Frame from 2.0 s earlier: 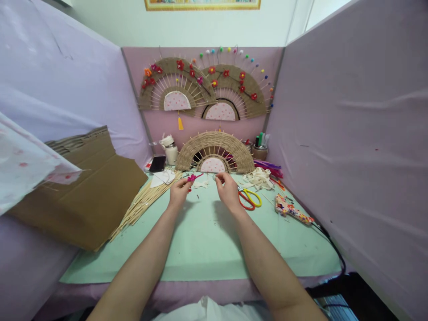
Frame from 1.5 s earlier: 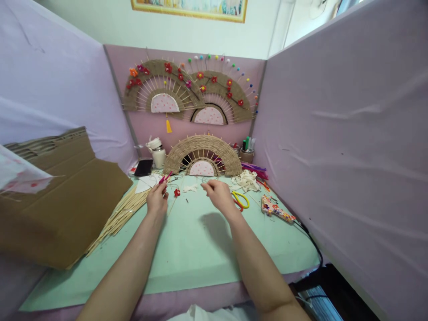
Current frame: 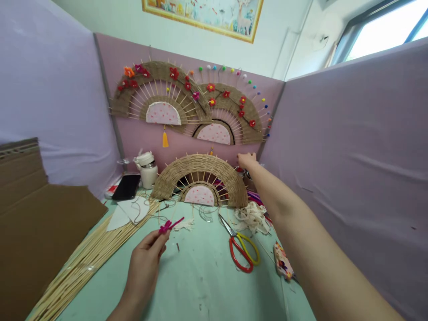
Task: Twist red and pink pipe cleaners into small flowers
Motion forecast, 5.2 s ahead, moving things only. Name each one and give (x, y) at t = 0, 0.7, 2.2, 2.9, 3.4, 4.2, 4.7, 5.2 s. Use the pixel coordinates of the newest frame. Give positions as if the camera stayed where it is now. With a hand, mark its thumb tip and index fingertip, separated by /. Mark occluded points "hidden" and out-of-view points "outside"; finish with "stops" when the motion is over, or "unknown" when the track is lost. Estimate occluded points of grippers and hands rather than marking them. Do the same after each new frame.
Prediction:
pink pipe cleaner flower: (167, 226) (161, 226) (157, 223) (156, 224) (163, 227) (172, 230) stops
small red scissors: hidden (242, 164) (178, 247) (165, 251) (168, 253) (174, 257) stops
left hand: (171, 232)/(167, 232) (164, 231)/(163, 230) (159, 228)/(156, 228) (160, 229)/(157, 227) (166, 231)/(166, 228) (174, 234)/(175, 234) stops
right hand: (239, 163)/(239, 159) (242, 163)/(245, 161) (174, 258)/(173, 255) (167, 263)/(169, 269) (166, 259)/(172, 267) (170, 256)/(175, 276) (171, 252)/(175, 274) (168, 255)/(175, 271)

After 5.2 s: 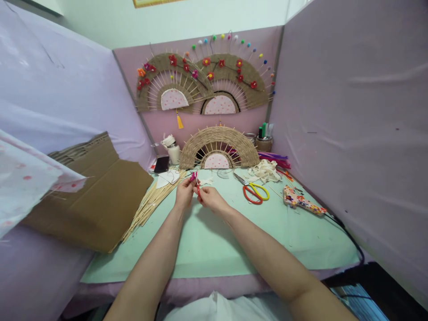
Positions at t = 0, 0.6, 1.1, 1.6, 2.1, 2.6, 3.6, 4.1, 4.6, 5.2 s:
pink pipe cleaner flower: (193, 177) (198, 178) (196, 178) (192, 182) (184, 176) (189, 178) (188, 179) (188, 179) (188, 181) (187, 178)
small red scissors: (198, 190) (206, 180) (205, 181) (201, 186) (196, 190) (196, 191) (194, 192) (195, 193) (195, 193) (210, 178)
left hand: (196, 179)/(196, 180) (202, 180)/(201, 179) (192, 182)/(196, 174) (191, 184)/(192, 180) (184, 178)/(182, 174) (188, 181)/(188, 177) (188, 181)/(188, 178) (188, 182)/(189, 180) (188, 182)/(188, 180) (187, 179)/(186, 176)
right hand: (193, 187)/(200, 198) (203, 181)/(209, 183) (202, 184)/(205, 182) unknown

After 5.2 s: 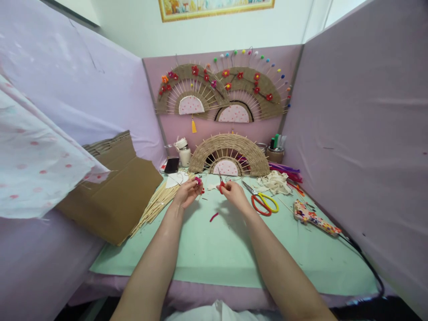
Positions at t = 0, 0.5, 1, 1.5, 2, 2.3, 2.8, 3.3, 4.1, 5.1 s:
pink pipe cleaner flower: (198, 180) (202, 183) (209, 186) (216, 182) (217, 182) (213, 184) (211, 187) (214, 184) (209, 183) (214, 186)
small red scissors: (221, 183) (235, 198) (241, 198) stops
left hand: (197, 182)/(197, 179) (200, 182)/(200, 181) (209, 188)/(209, 185) (209, 184)/(208, 184) (220, 188)/(220, 189) (216, 186)/(215, 188) (214, 190)/(213, 189) (216, 188)/(216, 186) (211, 185)/(211, 185) (214, 185)/(215, 189)
right hand: (218, 186)/(223, 194) (240, 200)/(240, 197) (215, 187)/(212, 186) (220, 182)/(218, 184) (222, 182)/(220, 185) (219, 184)/(217, 188) (216, 188)/(215, 191) (219, 185)/(217, 187) (215, 185)/(214, 184) (215, 187)/(216, 186)

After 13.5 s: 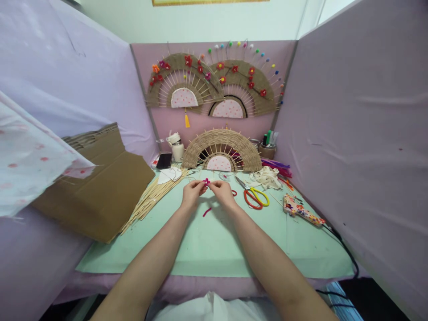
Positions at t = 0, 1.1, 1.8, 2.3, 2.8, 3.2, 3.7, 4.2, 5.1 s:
pink pipe cleaner flower: (207, 183) (185, 188) stops
bundle of colored pipe cleaners: (276, 167) (276, 167) (276, 167) (276, 167) (276, 167) (276, 167) (276, 167) (265, 163) (273, 169)
tangle of cream cord: (266, 177) (266, 177) (266, 177) (266, 177) (266, 177) (266, 177) (258, 178) (263, 179) (263, 179)
left hand: (206, 181)/(204, 182) (181, 188)/(183, 187) (194, 179)/(199, 176) (203, 180)/(205, 179) (212, 185)/(213, 187) (215, 188)/(215, 192) (213, 194)/(214, 194) stops
right hand: (209, 183)/(208, 188) (214, 181)/(212, 183) (220, 181)/(216, 173) (229, 169)/(227, 170) (293, 167)/(292, 170) (271, 167)/(276, 168) (264, 182)/(265, 179) (264, 167)/(267, 158) (269, 162)/(271, 164)

